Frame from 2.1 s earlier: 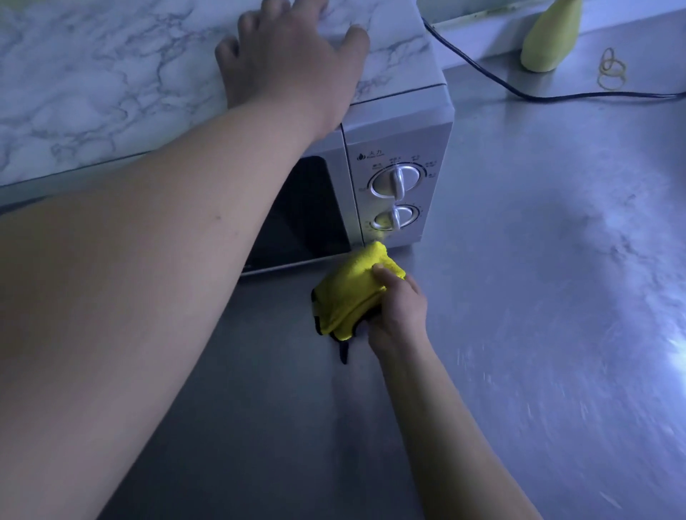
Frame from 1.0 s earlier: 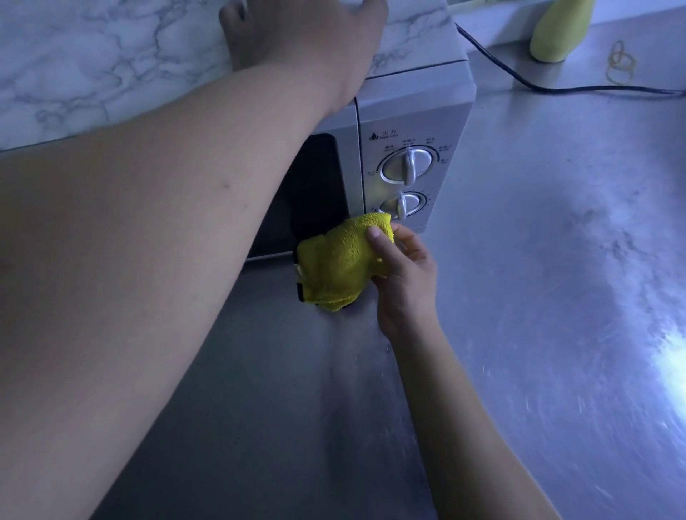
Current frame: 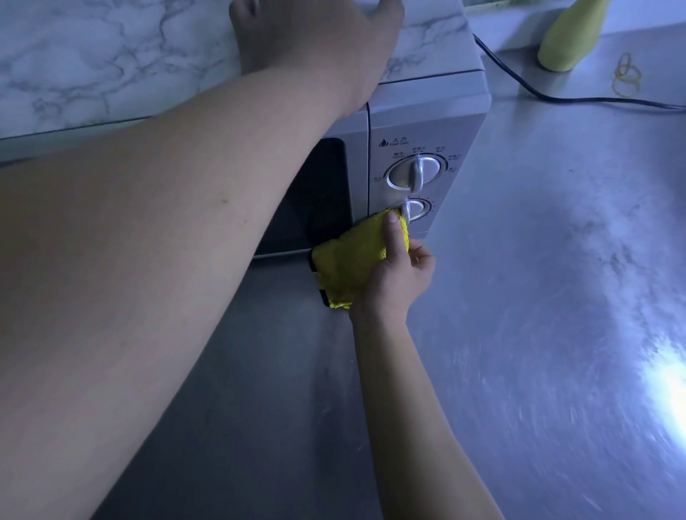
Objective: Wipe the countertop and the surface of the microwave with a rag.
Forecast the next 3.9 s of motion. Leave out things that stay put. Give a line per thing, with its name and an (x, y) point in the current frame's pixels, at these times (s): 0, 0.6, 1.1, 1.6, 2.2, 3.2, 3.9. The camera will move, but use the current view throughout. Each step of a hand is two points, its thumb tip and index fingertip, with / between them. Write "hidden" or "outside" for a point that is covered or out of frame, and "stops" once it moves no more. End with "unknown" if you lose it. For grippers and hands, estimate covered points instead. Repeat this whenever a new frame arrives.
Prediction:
yellow rag with black trim: hidden hidden hidden (348, 260) (346, 336) (405, 221) (480, 349)

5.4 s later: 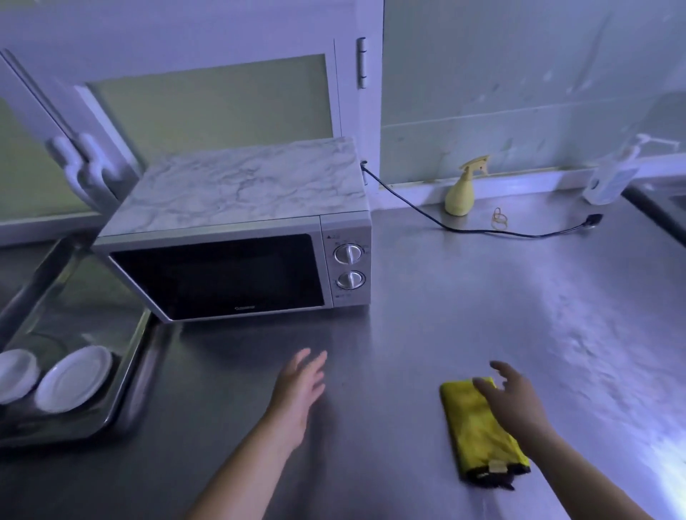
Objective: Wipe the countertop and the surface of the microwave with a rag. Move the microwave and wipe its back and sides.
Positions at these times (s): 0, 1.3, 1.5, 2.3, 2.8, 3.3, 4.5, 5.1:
yellow rag with black trim: (482, 433) (482, 433) (482, 433) (482, 433) (482, 433) (482, 433) (482, 433) (471, 414)
microwave with marble-patterned top: (244, 227) (258, 225) (257, 227) (261, 265) (238, 328) (217, 357) (241, 268) (247, 260)
left hand: (325, 358)/(312, 349) (231, 210)/(208, 247) (229, 211)/(203, 247) (193, 238)/(204, 254) (122, 312)/(107, 318) (49, 434)/(64, 418) (132, 286)/(134, 288) (132, 284)/(144, 295)
right hand: (476, 380)/(486, 367) (328, 141)/(338, 145) (339, 142)/(348, 147) (370, 205)/(385, 209) (340, 342)/(367, 331) (310, 420)/(348, 392) (293, 276)/(295, 277) (471, 415)/(495, 401)

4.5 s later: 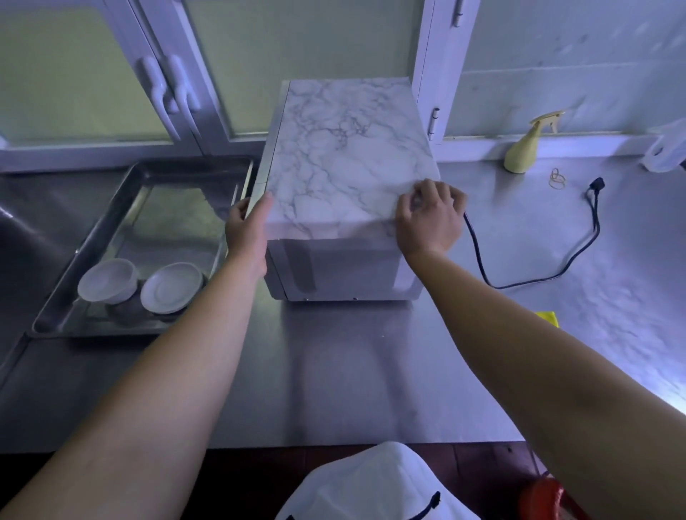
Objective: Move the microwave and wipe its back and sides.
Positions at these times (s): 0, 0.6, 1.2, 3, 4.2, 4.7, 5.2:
yellow rag with black trim: (548, 318) (540, 343) (535, 346) (297, 402) (390, 241) (318, 304) (405, 217)
left hand: (271, 194)/(260, 200) (264, 194)/(268, 207) (257, 238)/(260, 243) (266, 393)/(305, 426) (363, 185)/(370, 164) stops
right hand: (412, 196)/(410, 199) (540, 337)/(560, 329) (518, 338)/(527, 326) (339, 378)/(316, 366) (360, 250)/(400, 233) (336, 301)/(341, 285) (381, 227)/(420, 212)

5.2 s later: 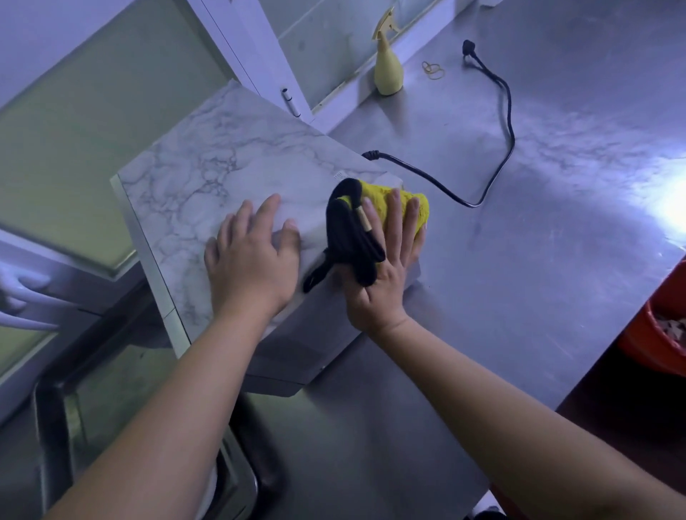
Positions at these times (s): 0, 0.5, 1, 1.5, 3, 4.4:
yellow rag with black trim: (370, 225) (414, 281) (405, 241) (369, 255) (342, 330) (320, 275)
left hand: (287, 220)/(273, 194) (287, 220)/(273, 195) (286, 220)/(271, 194) (287, 220)/(273, 194) (286, 219)/(272, 194) (255, 248)/(238, 219)
right hand: (344, 249)/(369, 199) (401, 269)/(404, 279) (418, 278)/(400, 213) (361, 264)/(369, 223) (362, 313)/(378, 308) (325, 249)/(348, 212)

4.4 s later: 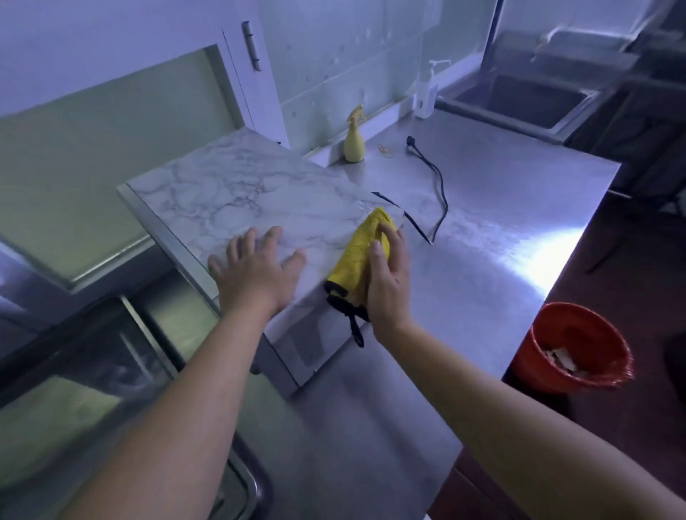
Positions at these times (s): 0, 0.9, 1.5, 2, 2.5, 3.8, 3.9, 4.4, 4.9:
yellow rag with black trim: (357, 266) (332, 334) (285, 413) (370, 400) (406, 329) (299, 429) (339, 405) (359, 332) (302, 428)
left hand: (298, 247)/(274, 227) (298, 249)/(277, 228) (298, 248)/(276, 229) (297, 249)/(274, 230) (281, 254)/(271, 229) stops
right hand: (370, 244)/(378, 224) (326, 334)/(356, 319) (301, 392)/(291, 391) (365, 378)/(345, 389) (406, 318)/(390, 309) (311, 414)/(305, 407) (348, 393)/(345, 381) (350, 323)/(351, 322) (312, 416)/(309, 406)

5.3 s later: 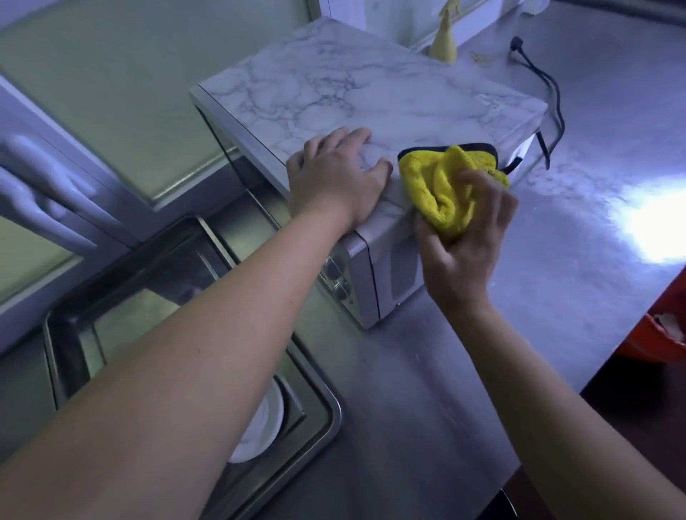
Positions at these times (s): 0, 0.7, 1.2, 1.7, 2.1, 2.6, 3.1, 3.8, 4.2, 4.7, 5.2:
yellow rag with black trim: (448, 184) (377, 281) (378, 318) (517, 289) (519, 122) (509, 188) (500, 214) (385, 321) (446, 334) (583, 304) (674, 170)
left hand: (383, 156)/(368, 130) (384, 153)/(369, 129) (384, 155)/(368, 132) (386, 158)/(366, 133) (386, 156)/(363, 133) (387, 157)/(359, 134) (388, 153)/(358, 135) (377, 158)/(353, 135) (377, 157)/(353, 132) (372, 158)/(352, 141) (475, 116)/(426, 107)
right hand: (426, 216)/(456, 176) (333, 296)/(394, 250) (346, 317)/(394, 293) (539, 256)/(508, 255) (482, 141)/(519, 93) (504, 185)/(516, 182) (505, 191)/(489, 202) (397, 297)/(387, 307) (465, 308)/(435, 316) (619, 285)/(579, 287) outside/(675, 148)

